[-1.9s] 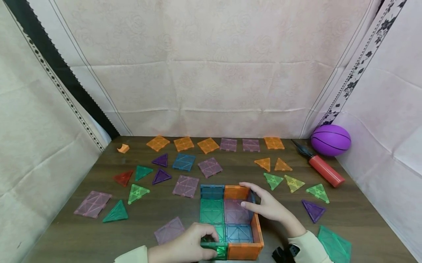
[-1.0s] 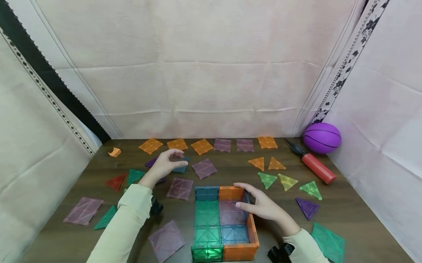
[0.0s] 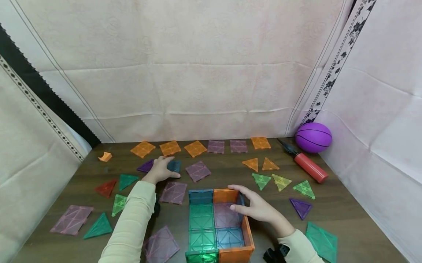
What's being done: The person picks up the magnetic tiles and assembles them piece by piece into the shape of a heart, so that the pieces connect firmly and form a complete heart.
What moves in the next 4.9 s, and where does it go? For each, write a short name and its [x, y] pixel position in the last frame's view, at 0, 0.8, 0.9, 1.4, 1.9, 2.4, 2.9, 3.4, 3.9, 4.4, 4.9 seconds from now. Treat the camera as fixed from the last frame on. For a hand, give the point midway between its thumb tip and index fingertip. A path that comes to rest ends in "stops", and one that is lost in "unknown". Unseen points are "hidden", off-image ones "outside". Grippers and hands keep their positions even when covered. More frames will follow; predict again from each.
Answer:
blue square magnetic tile: [173, 167] [171, 169] [171, 168] [173, 167] [176, 201] [180, 210] [184, 212] [188, 211] stops
left hand: [176, 166] [172, 164] [172, 163] [168, 163] [170, 195] [175, 204] [182, 205] [190, 205] [183, 206] [164, 237] [162, 245]

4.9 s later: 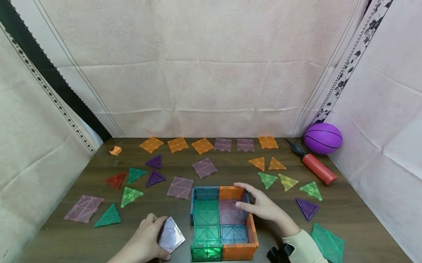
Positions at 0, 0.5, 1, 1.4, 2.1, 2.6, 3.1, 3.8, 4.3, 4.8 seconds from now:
light purple square magnetic tile: [171, 236] [173, 237] [179, 237] [181, 236] [183, 236] [184, 236] [190, 235] stops
left hand: [168, 238] [168, 231] [174, 231] [177, 230] [179, 230] [181, 230] [192, 229] [184, 181] [185, 187] [185, 186]

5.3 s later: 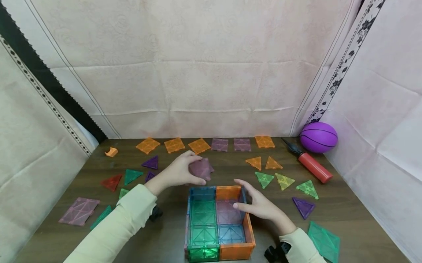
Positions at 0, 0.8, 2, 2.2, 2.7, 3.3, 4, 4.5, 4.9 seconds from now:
light purple square magnetic tile: [200, 170] [234, 198] stops
light purple square magnetic tile: [207, 169] [207, 169] [207, 169] [207, 169] [203, 168] [200, 162] [203, 192] [204, 199] [204, 199]
left hand: [203, 171] [238, 199] [219, 176] [206, 163] [200, 169] [197, 164] [199, 192] [200, 199] [176, 186]

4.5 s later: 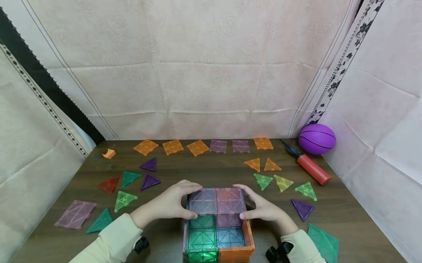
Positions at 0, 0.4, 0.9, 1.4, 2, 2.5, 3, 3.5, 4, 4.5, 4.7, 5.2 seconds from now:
multicolored magnetic tile box: [218, 226] [218, 226] [218, 226] [218, 226] [218, 226] [218, 226] [218, 226] [218, 226] [218, 226] [218, 226] [214, 223] [197, 203]
light purple square magnetic tile: [230, 200] [230, 200] [230, 200] [230, 200] [230, 200] [230, 200] [230, 200] [230, 200] [230, 200] [230, 200] [227, 198] [209, 180]
light purple square magnetic tile: [202, 201] [202, 202] [202, 202] [202, 202] [202, 202] [202, 202] [202, 202] [202, 202] [202, 202] [202, 202] [199, 199] [184, 180]
light purple square magnetic tile: [75, 214] [75, 214] [75, 214] [76, 215] [78, 212] [103, 192] [170, 212] [202, 232] [201, 232] [200, 232] [197, 228] [182, 204]
left hand: [199, 201] [175, 188] [81, 190] [69, 202] [78, 205] [107, 191] [174, 210] [207, 232] [201, 226] [189, 226] [186, 223] [172, 203]

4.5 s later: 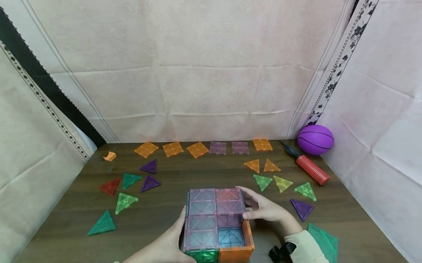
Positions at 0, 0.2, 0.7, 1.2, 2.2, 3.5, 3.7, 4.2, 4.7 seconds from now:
multicolored magnetic tile box: [218, 226] [214, 223] [197, 203] [192, 182] stops
light purple square magnetic tile: [229, 201] [227, 198] [209, 180] [204, 163] stops
light purple square magnetic tile: [202, 202] [200, 199] [185, 181] [181, 164] stops
light purple square magnetic tile: [201, 232] [198, 228] [182, 205] [179, 183] stops
light purple square magnetic tile: [240, 148] [240, 148] [240, 148] [240, 148] [240, 148] [237, 152] [237, 152] [234, 144] [213, 164]
left hand: [189, 226] [187, 223] [173, 203] [170, 184] stops
right hand: [238, 198] [235, 196] [217, 178] [211, 162] [234, 151] [236, 152] [236, 152] [232, 146] [212, 166]

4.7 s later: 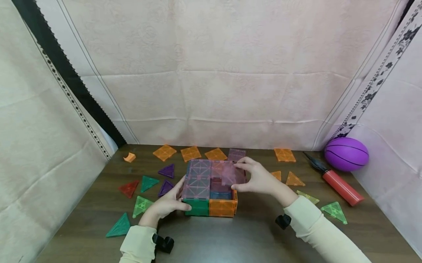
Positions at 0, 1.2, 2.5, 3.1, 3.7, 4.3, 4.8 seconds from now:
light purple square magnetic tile: [233, 174] [222, 188] stops
light green triangular magnetic tile: [141, 205] [141, 205] [141, 205] [144, 205] [143, 207] [151, 215] [189, 230]
light green triangular magnetic tile: [284, 195] [284, 195] [284, 195] [284, 195] [282, 197] [275, 206] [251, 219]
left hand: [187, 190] [187, 190] [156, 197] [145, 205] [145, 205] [153, 213] [193, 224]
right hand: [231, 176] [218, 189] [267, 190] [278, 196] [275, 196] [268, 202] [244, 214]

